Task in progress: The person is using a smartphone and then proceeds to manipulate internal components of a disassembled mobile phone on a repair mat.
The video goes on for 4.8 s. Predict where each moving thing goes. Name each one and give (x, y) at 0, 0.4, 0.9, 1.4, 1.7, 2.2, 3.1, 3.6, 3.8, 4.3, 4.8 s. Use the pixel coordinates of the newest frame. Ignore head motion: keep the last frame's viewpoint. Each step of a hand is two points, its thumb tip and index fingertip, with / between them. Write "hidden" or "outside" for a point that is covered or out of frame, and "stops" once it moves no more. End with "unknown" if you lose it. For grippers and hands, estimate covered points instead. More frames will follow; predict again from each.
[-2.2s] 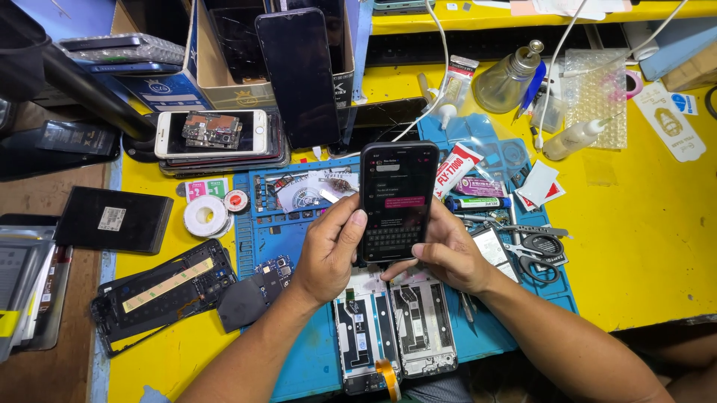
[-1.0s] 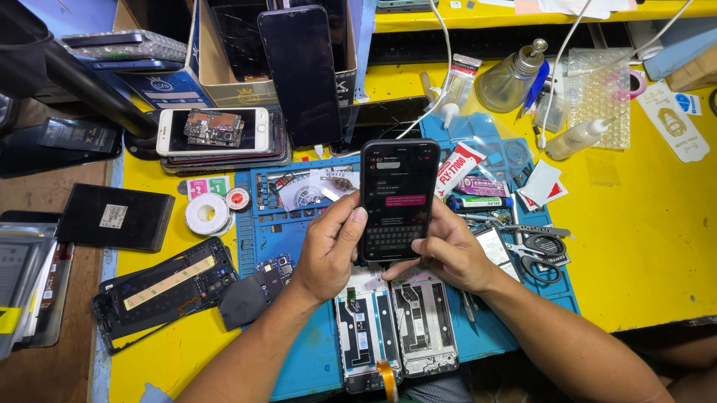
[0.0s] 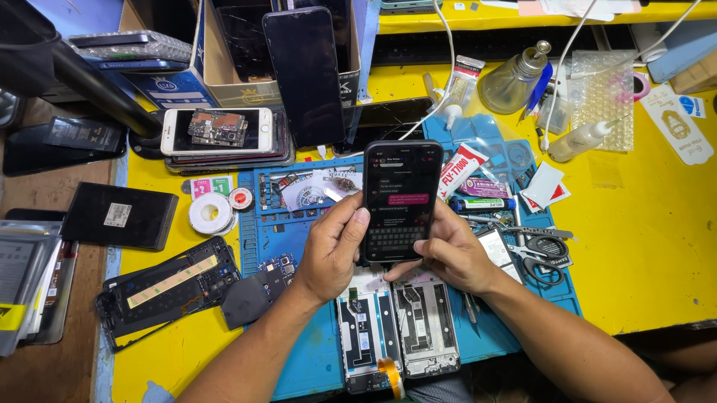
left hand: (361, 212)/(380, 188) (361, 211)/(379, 188) (361, 211)/(379, 188) (364, 209)/(384, 186) (365, 209)/(384, 185) (362, 213)/(380, 188) (378, 245)/(379, 192) (387, 242)/(381, 190) (383, 241)/(383, 191) (375, 241)/(380, 186) (374, 243)/(379, 186)

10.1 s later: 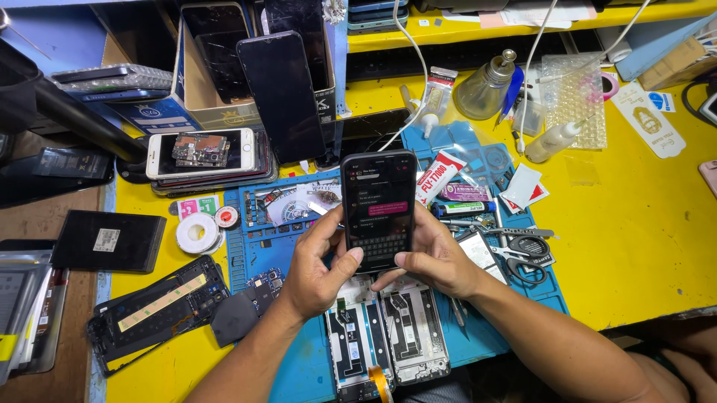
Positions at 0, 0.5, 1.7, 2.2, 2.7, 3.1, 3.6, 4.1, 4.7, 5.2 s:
black smartphone with lit chat screen: (380, 212) (379, 213) (384, 223) (387, 211) (390, 212) (389, 221) (377, 235) (376, 225) stops
left hand: (358, 251)/(359, 201) (360, 252)/(362, 202) (345, 234)/(361, 205) outside/(388, 274) outside (315, 232)/(327, 221) (340, 249)/(361, 225) (343, 234)/(358, 210) stops
right hand: (398, 260)/(378, 205) (399, 262)/(377, 205) (402, 265)/(380, 207) (403, 256)/(387, 206) (405, 260)/(383, 203) (404, 267)/(386, 209) (395, 282)/(372, 220) (397, 269)/(374, 211) (393, 262)/(372, 213) (390, 260)/(372, 215)

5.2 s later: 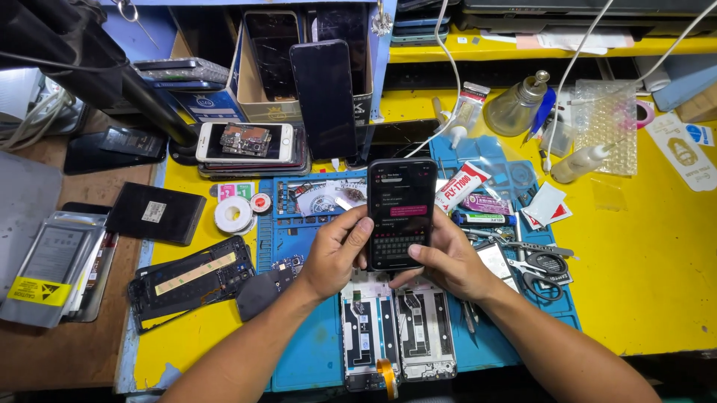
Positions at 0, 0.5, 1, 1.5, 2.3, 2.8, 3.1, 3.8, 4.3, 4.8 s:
black smartphone with lit chat screen: (401, 214) (401, 214) (394, 213) (376, 206) (388, 208) (387, 210) (389, 210) (387, 207) (441, 165) (522, 108)
left hand: (368, 222)/(385, 206) (368, 222)/(385, 206) (360, 220)/(377, 203) (345, 209)/(364, 189) (358, 221)/(373, 201) (359, 221)/(374, 202) (359, 220)/(374, 200) (353, 214)/(368, 195) (348, 214)/(360, 186) (352, 218)/(368, 196)
right hand: (409, 249)/(396, 207) (409, 238)/(399, 211) (400, 248)/(392, 207) (385, 242)/(375, 195) (405, 244)/(394, 201) (403, 243)/(394, 199) (402, 244)/(393, 201) (427, 211)/(399, 197) (477, 170)/(459, 164) (549, 116)/(534, 108)

